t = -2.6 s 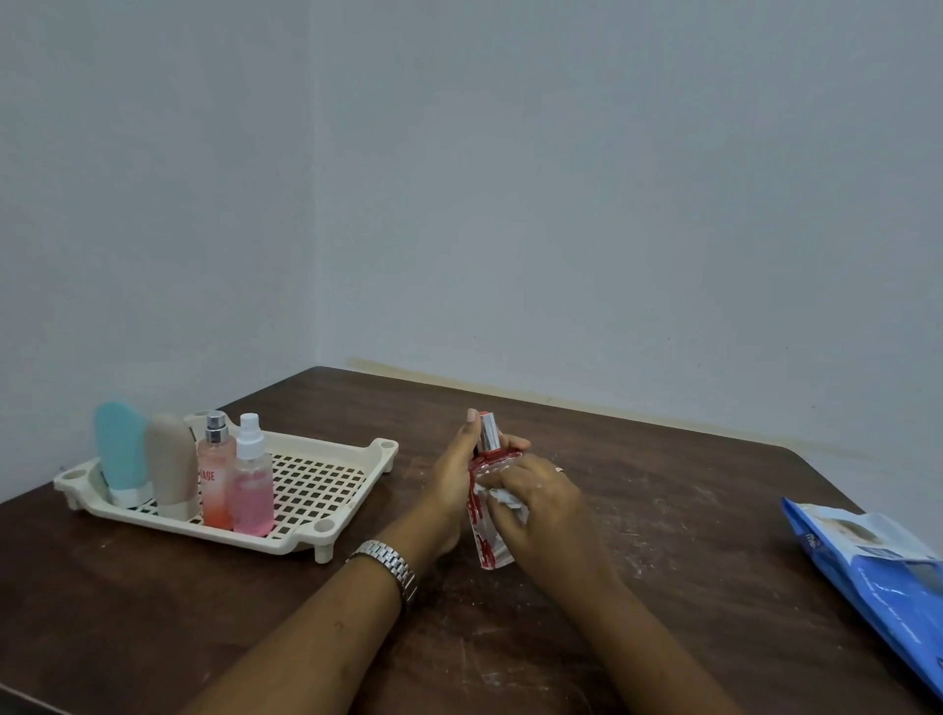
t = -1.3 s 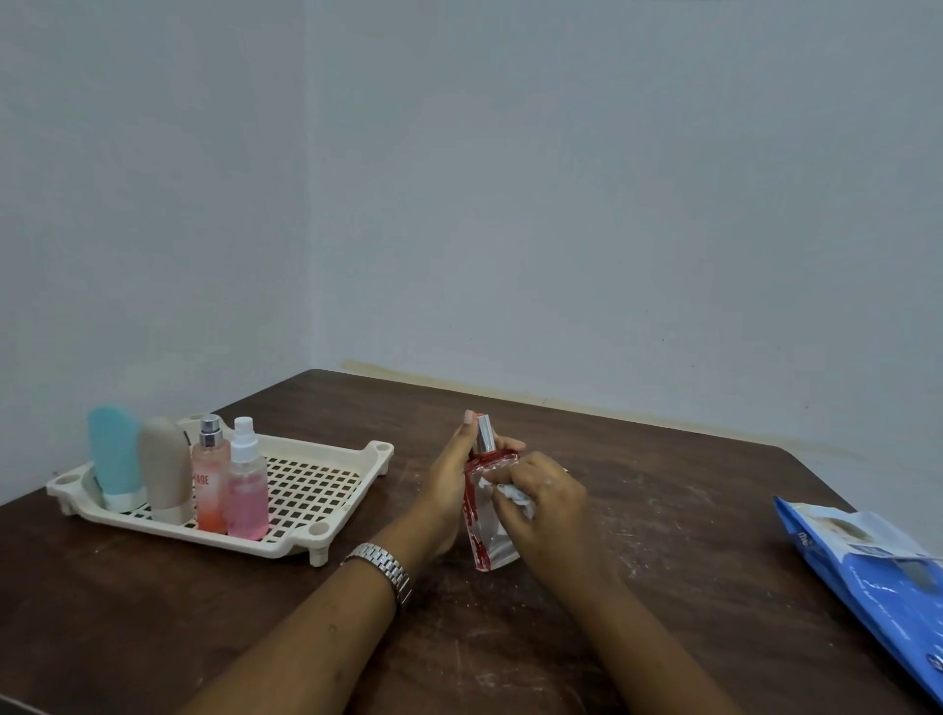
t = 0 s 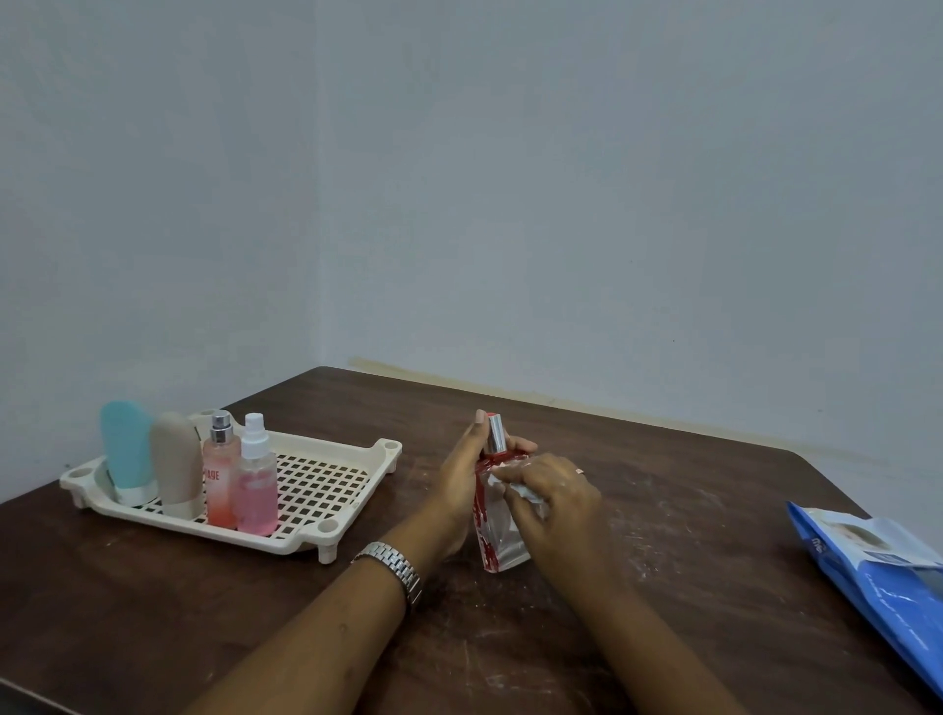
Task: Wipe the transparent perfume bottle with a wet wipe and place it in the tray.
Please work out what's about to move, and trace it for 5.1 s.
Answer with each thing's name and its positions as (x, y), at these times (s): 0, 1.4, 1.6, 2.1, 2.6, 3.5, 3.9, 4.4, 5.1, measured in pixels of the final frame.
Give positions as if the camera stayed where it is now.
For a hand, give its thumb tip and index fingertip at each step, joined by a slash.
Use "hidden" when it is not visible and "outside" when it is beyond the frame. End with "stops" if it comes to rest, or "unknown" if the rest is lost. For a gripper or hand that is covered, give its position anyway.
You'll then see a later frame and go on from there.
white wet wipe: (523, 492) (546, 481) (535, 487) (544, 490) (537, 485) (548, 480) (535, 497) (534, 496) (517, 515)
left hand: (485, 410)/(532, 453) (488, 414)/(536, 456) (484, 411)/(534, 453) (480, 412)/(530, 454) (481, 410)/(531, 450) (487, 413)/(533, 456) (479, 413)/(526, 458) (476, 414)/(523, 460) (466, 412)/(522, 461)
right hand: (499, 484)/(491, 470) (524, 472)/(522, 460) (511, 475)/(508, 468) (518, 478)/(519, 477) (512, 476)/(512, 463) (527, 466)/(527, 448) (510, 488)/(510, 481) (509, 484)/(505, 476) (488, 508)/(482, 499)

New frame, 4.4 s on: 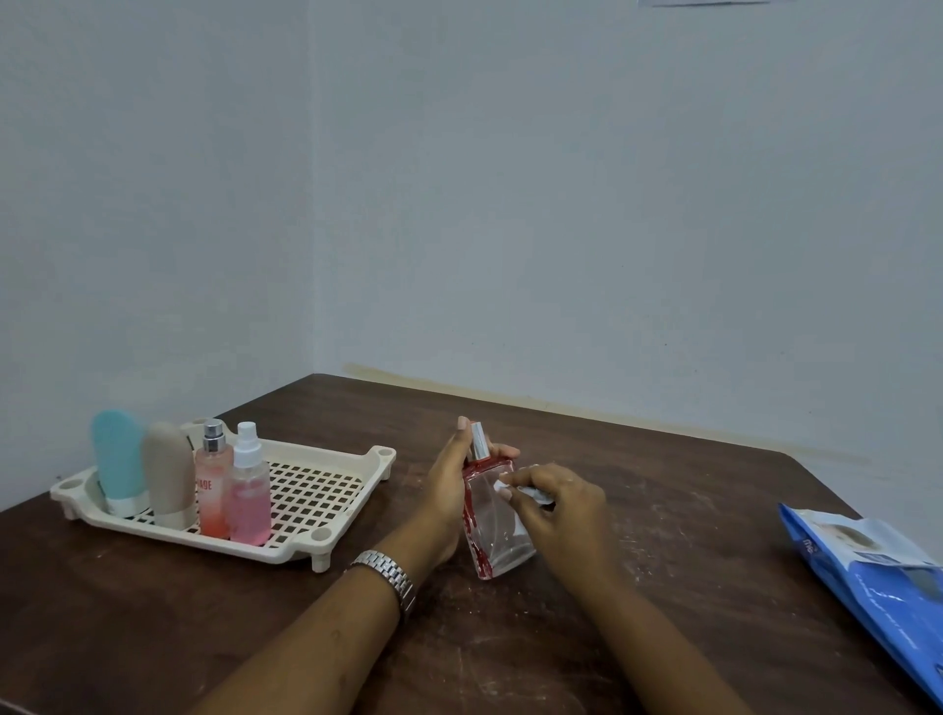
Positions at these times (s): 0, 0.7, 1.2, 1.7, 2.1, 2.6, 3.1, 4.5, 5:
white wet wipe: (526, 498) (509, 518) (505, 523) (504, 524) (516, 515) (526, 537) (522, 546) (545, 540) (538, 488)
left hand: (469, 417)/(516, 462) (458, 415)/(514, 463) (448, 414)/(512, 464) (445, 415)/(511, 465) (446, 416)/(511, 467) (444, 415)/(509, 465) (440, 416)/(505, 465) (442, 418)/(500, 464) (471, 422)/(516, 459)
right hand: (501, 487)/(498, 479) (481, 511)/(475, 502) (476, 520)/(466, 508) (470, 518)/(458, 508) (484, 510)/(479, 501) (492, 544)/(487, 532) (487, 555)/(479, 545) (515, 535)/(518, 531) (524, 475)/(524, 454)

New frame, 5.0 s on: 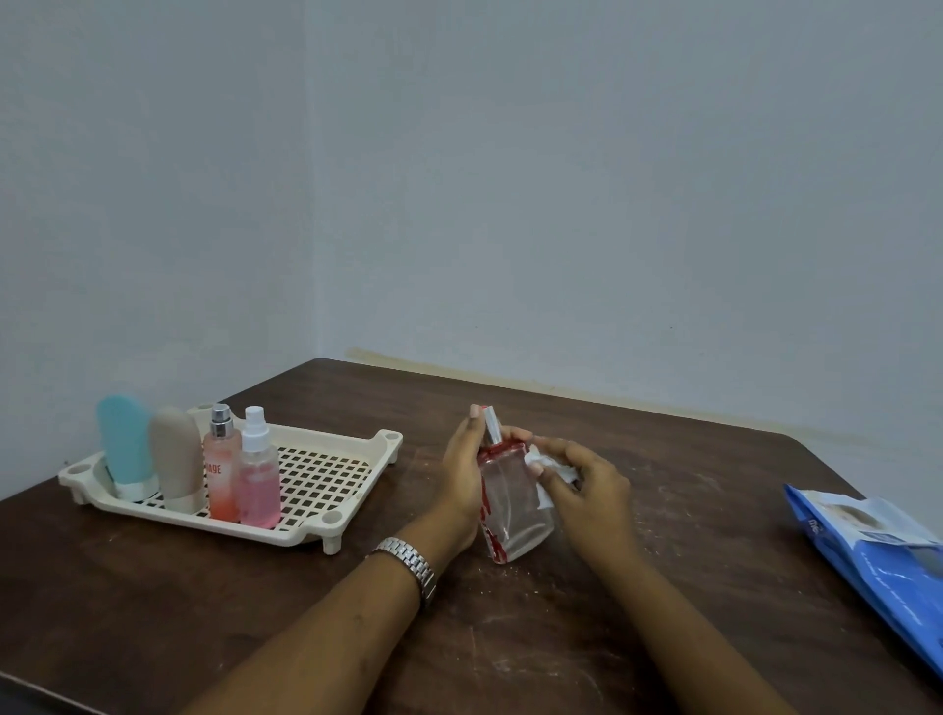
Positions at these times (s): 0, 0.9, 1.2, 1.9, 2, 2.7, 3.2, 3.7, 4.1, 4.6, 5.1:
clear perfume bottle with red trim and silver cap: (510, 492) (532, 502) (532, 504) (492, 480) (484, 471) (453, 448) (483, 457) (459, 445) (516, 451) (487, 438) (512, 472)
white wet wipe: (548, 472) (562, 461) (560, 463) (546, 501) (541, 492) (502, 472) (548, 466) (495, 477) (505, 449) (504, 471) (524, 458)
left hand: (481, 407)/(525, 443) (510, 414)/(543, 423) (511, 417)/(542, 427) (440, 402)/(481, 423) (428, 400)/(467, 419) (397, 415)/(409, 421) (427, 412)/(449, 418) (413, 411)/(427, 419) (513, 421)/(517, 410) (470, 395)/(466, 393) (513, 412)/(504, 407)
right hand: (534, 459)/(534, 438) (548, 437)/(537, 436) (544, 437)/(535, 434) (539, 481)/(530, 495) (540, 476)/(529, 484) (504, 471)/(505, 449) (551, 465)/(553, 455) (499, 474)/(492, 464) (515, 446)/(508, 435) (508, 479)/(509, 476) (528, 449)/(525, 438)

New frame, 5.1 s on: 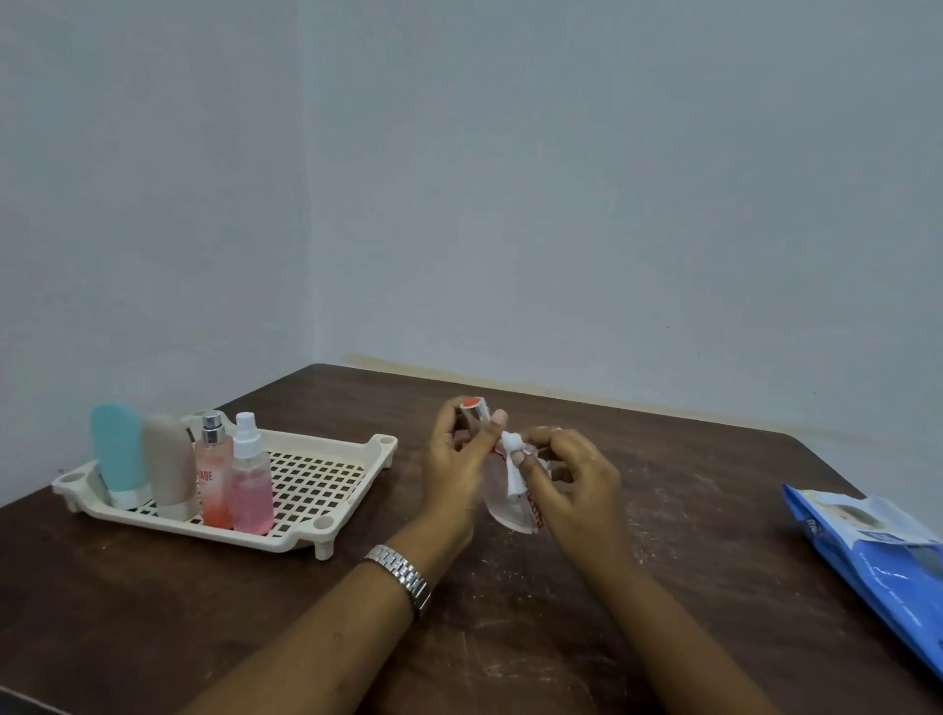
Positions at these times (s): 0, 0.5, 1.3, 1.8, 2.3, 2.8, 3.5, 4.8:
clear perfume bottle with red trim and silver cap: (502, 475) (511, 484) (478, 469) (497, 455) (477, 455) (473, 464) (488, 492) (503, 513)
white wet wipe: (514, 460) (536, 464) (540, 472) (560, 456) (534, 459) (514, 472) (533, 491) (505, 485)
left hand: (503, 414)/(494, 409) (534, 423)/(529, 435) (433, 404)/(440, 432) (471, 406)/(477, 403) (430, 393)/(460, 411) (428, 395)/(453, 415) (463, 405)/(484, 434) (451, 396)/(515, 443)
right hand: (519, 451)/(515, 440) (528, 452)/(523, 439) (535, 461)/(531, 462) (564, 449)/(554, 454) (537, 452)/(531, 442) (522, 466)/(509, 449) (538, 479)/(517, 466) (502, 470)/(489, 452)

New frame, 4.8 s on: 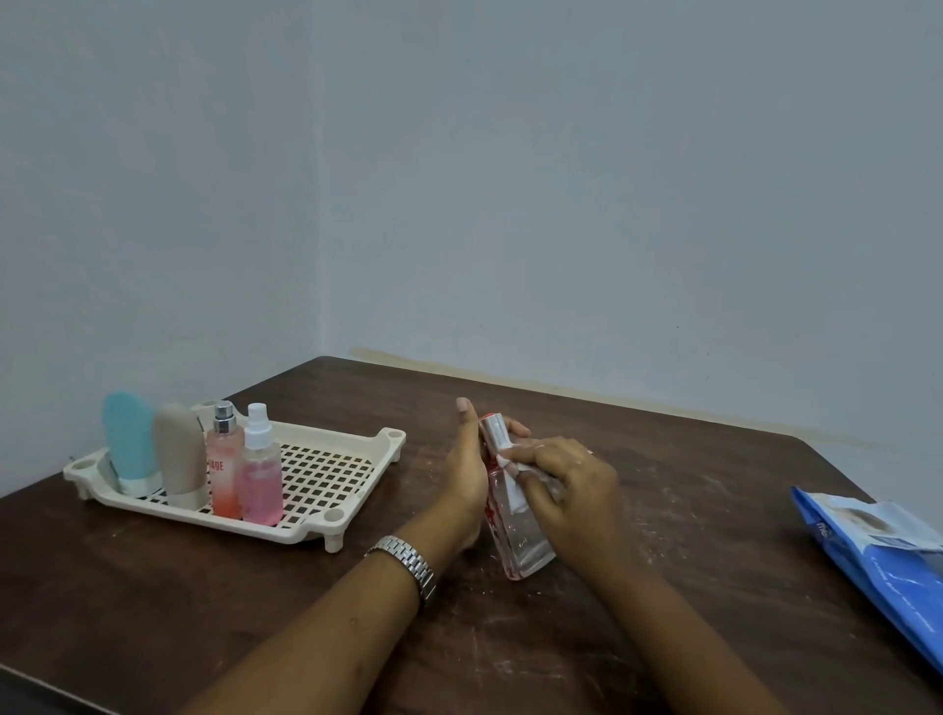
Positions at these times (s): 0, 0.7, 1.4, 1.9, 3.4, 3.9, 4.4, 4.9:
white wet wipe: (517, 482) (538, 447) (549, 456) (512, 488) (532, 490) (551, 485) (548, 472) (562, 505)
left hand: (464, 392)/(527, 440) (502, 407)/(567, 439) (484, 396)/(560, 430) (468, 392)/(542, 443) (463, 391)/(527, 443) (465, 395)/(526, 442) (471, 394)/(529, 446) (470, 395)/(517, 449)
right hand: (514, 467)/(501, 449) (549, 429)/(533, 412) (536, 442)/(527, 441) (507, 477)/(486, 468) (520, 478)/(515, 474) (533, 470)/(530, 467) (534, 454)/(532, 446) (538, 485)/(542, 493)

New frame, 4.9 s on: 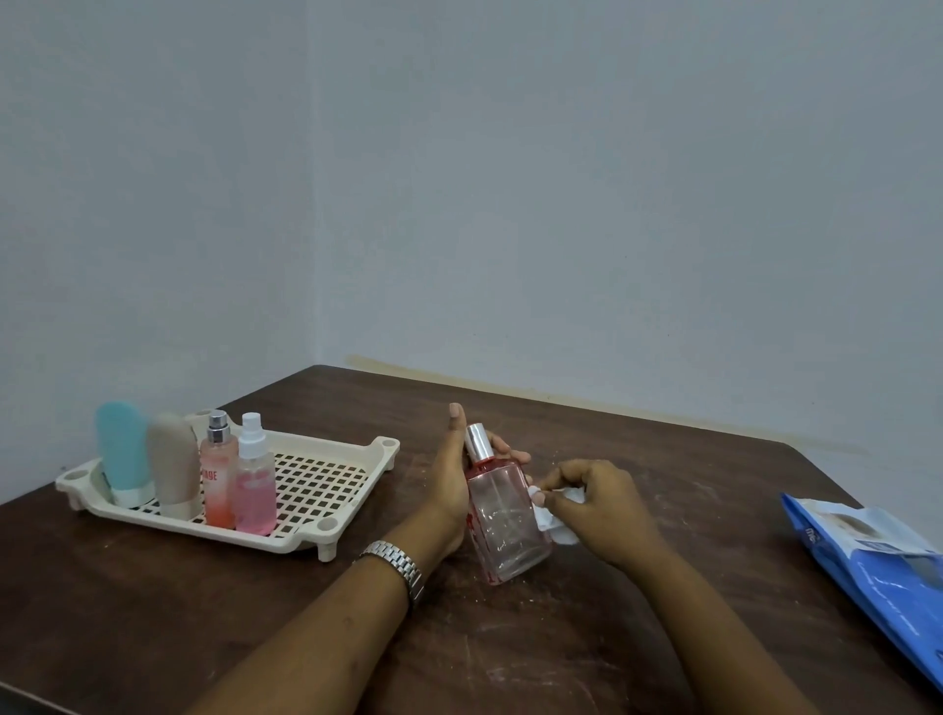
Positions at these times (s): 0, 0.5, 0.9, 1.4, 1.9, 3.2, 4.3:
white wet wipe: (554, 512) (563, 523) (553, 501) (579, 566) (532, 573) (549, 523) (528, 506)
left hand: (463, 403)/(509, 456) (468, 406)/(513, 456) (474, 404)/(514, 454) (465, 405)/(498, 455) (456, 402)/(487, 454) (461, 399)/(492, 445) (447, 401)/(492, 453)
right hand: (531, 492)/(535, 499) (536, 496)/(538, 503) (528, 472)/(531, 480) (544, 551)/(557, 551) (495, 564)/(507, 559) (538, 509)/(530, 516) (508, 487)/(510, 488)

